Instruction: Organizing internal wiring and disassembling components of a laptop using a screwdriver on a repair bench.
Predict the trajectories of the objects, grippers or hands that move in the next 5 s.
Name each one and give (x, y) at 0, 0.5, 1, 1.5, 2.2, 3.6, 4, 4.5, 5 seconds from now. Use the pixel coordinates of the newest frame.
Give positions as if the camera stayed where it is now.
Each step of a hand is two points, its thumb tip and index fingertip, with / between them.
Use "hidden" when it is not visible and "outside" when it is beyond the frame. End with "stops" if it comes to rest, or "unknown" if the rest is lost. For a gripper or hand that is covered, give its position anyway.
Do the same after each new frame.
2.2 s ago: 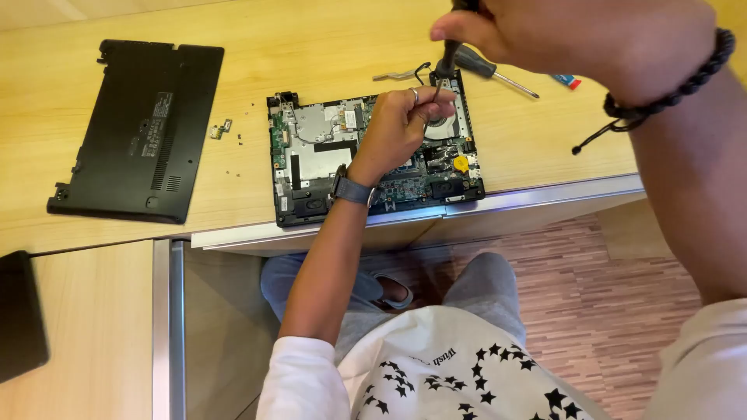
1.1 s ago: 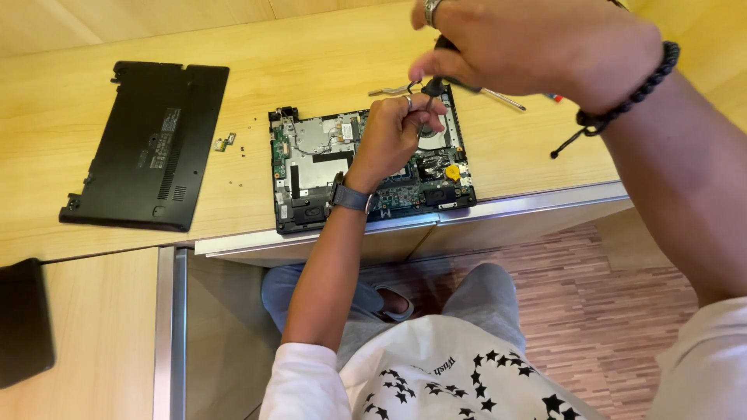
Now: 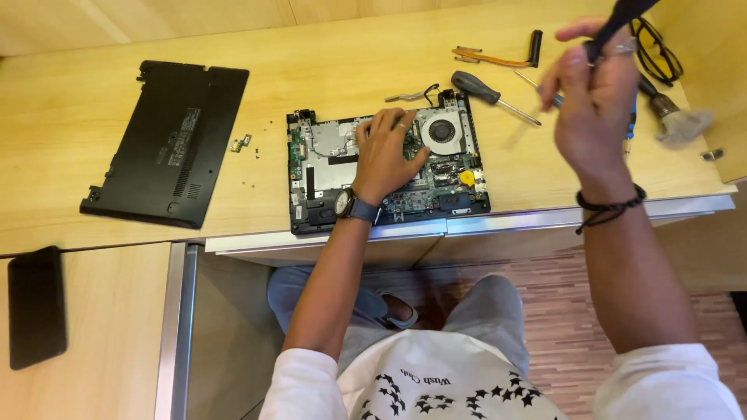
long black-handled screwdriver: (593, 50) (591, 105) (593, 114) stops
copper heat pipe heatsink: (504, 61) (504, 61) (502, 62) (476, 76) (443, 165) (434, 161) stops
left hand: (421, 148)/(416, 117) (422, 153)/(416, 122) (405, 134)/(406, 117) (402, 143)/(409, 131) (417, 144)/(417, 138) (396, 110)/(394, 99) (402, 126)/(407, 117) stops
right hand: (563, 52)/(551, 42) (588, 135)/(589, 115) (525, 65)/(519, 55) (503, 87)/(502, 78) (473, 165)/(469, 159) (427, 121)/(424, 127) (431, 118)/(431, 129) (426, 124)/(434, 134) (425, 134)/(420, 141)

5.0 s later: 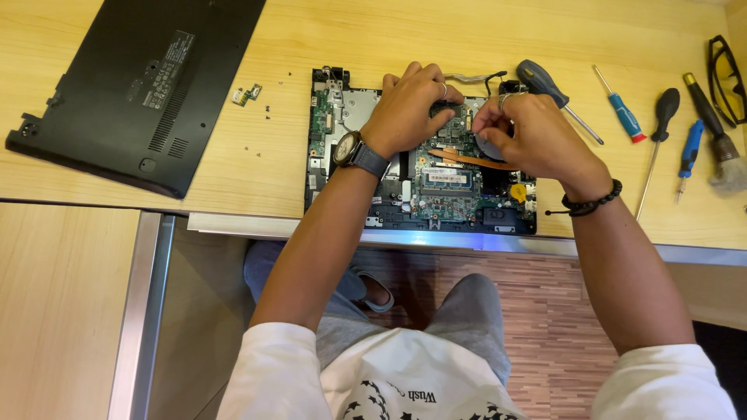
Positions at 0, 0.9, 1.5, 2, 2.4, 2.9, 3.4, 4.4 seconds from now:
left hand: (454, 115)/(461, 102) (434, 102)/(461, 103) (434, 104)/(461, 102) (432, 102)/(461, 103) (434, 101)/(460, 103) (434, 102)/(461, 101) (436, 101)/(462, 101) (417, 74)/(445, 76)
right hand: (486, 130)/(478, 138) (481, 111)/(488, 103) (482, 105)/(490, 95) (485, 102)/(481, 88) (484, 108)/(488, 105) (482, 115)/(490, 114) (501, 132)/(515, 115) (472, 169)/(466, 155)

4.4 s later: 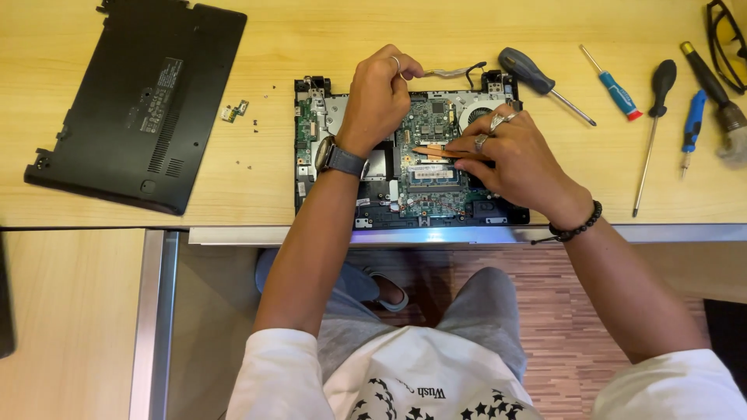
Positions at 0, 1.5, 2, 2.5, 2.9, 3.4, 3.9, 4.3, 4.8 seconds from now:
long black-handled screwdriver: (656, 119) (656, 119) (656, 119) outside (561, 71) (531, 73) (525, 137) (496, 93) (530, 77)
left hand: (393, 77)/(422, 75) (419, 163)/(427, 145) (424, 166)/(427, 145) (425, 165)/(432, 141) (423, 165)/(431, 141) (422, 165)/(430, 142) (422, 164)/(428, 143) (447, 104)/(455, 61) (541, 67)/(568, 61)
right hand: (456, 165)/(448, 151) (457, 160)/(448, 151) (658, 103)/(685, 103) (717, 70)/(717, 81) (539, 91)/(530, 87) (512, 92)/(503, 91) (498, 142)/(495, 142) (471, 116)/(469, 135) (573, 44)/(578, 7)

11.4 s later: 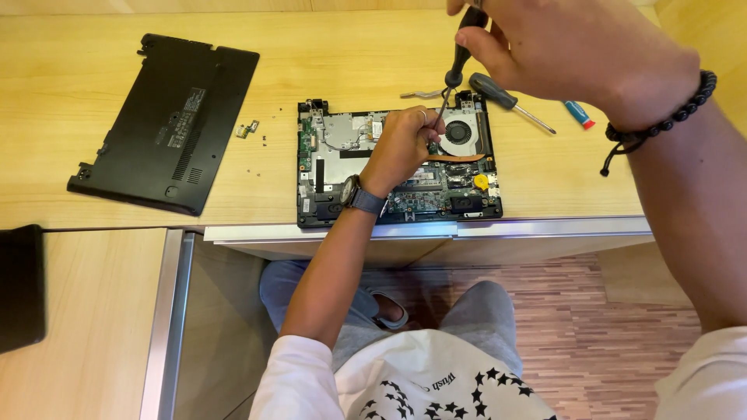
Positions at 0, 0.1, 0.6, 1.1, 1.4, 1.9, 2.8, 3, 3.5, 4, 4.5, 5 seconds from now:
long black-handled screwdriver: (453, 79) (455, 81) (430, 76) (421, 81) (431, 81) (420, 87) (416, 78) (422, 74) (416, 86) (408, 85) (416, 88) (412, 92)
left hand: (424, 128)/(440, 141) (423, 130)/(442, 141) (400, 129)/(420, 135) (395, 133)/(415, 139) (401, 131)/(420, 136) (409, 142)/(417, 143) (403, 138)/(416, 137) (413, 141)/(418, 135) (407, 143)/(411, 148) (401, 137)/(405, 150) (408, 148)/(419, 152) (401, 153)/(416, 159)

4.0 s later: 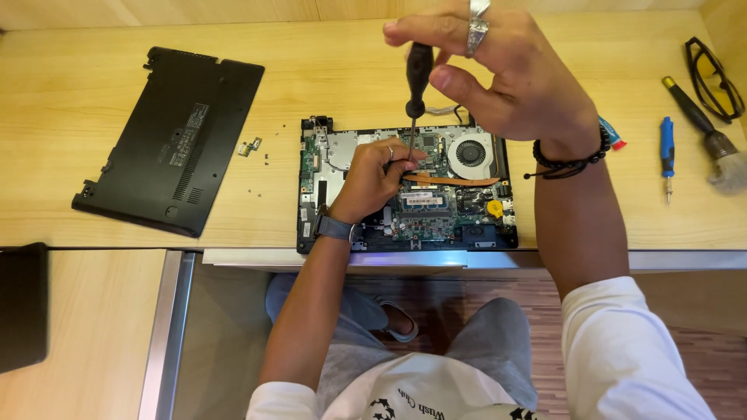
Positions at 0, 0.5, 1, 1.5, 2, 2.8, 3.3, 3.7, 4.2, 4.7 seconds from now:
long black-handled screwdriver: (414, 108) (423, 112) (419, 116) (420, 123) (429, 127) (418, 131) (427, 134) (429, 134) (431, 124) (437, 125)
black smartphone: (20, 307) (20, 307) (20, 307) (20, 307) (20, 307) (20, 307) (20, 307) (20, 307) (14, 297) outside
left hand: (409, 158)/(414, 172) (415, 171)/(427, 176) (409, 176)/(425, 182) (410, 176)/(427, 188) (426, 175)/(428, 175) (407, 175)/(428, 191) (419, 181)/(434, 140) (11, 235)/outside (21, 286)/(6, 316) outside
right hand: (436, 72)/(394, 34) (420, 70)/(424, 31) (414, 74)/(415, 38) (444, 84)/(410, 63) (407, 119)/(461, 63) (402, 108)/(406, 84) (400, 101)/(417, 89) (415, 110)/(410, 71) (429, 98)/(422, 46) (435, 110)/(441, 41)

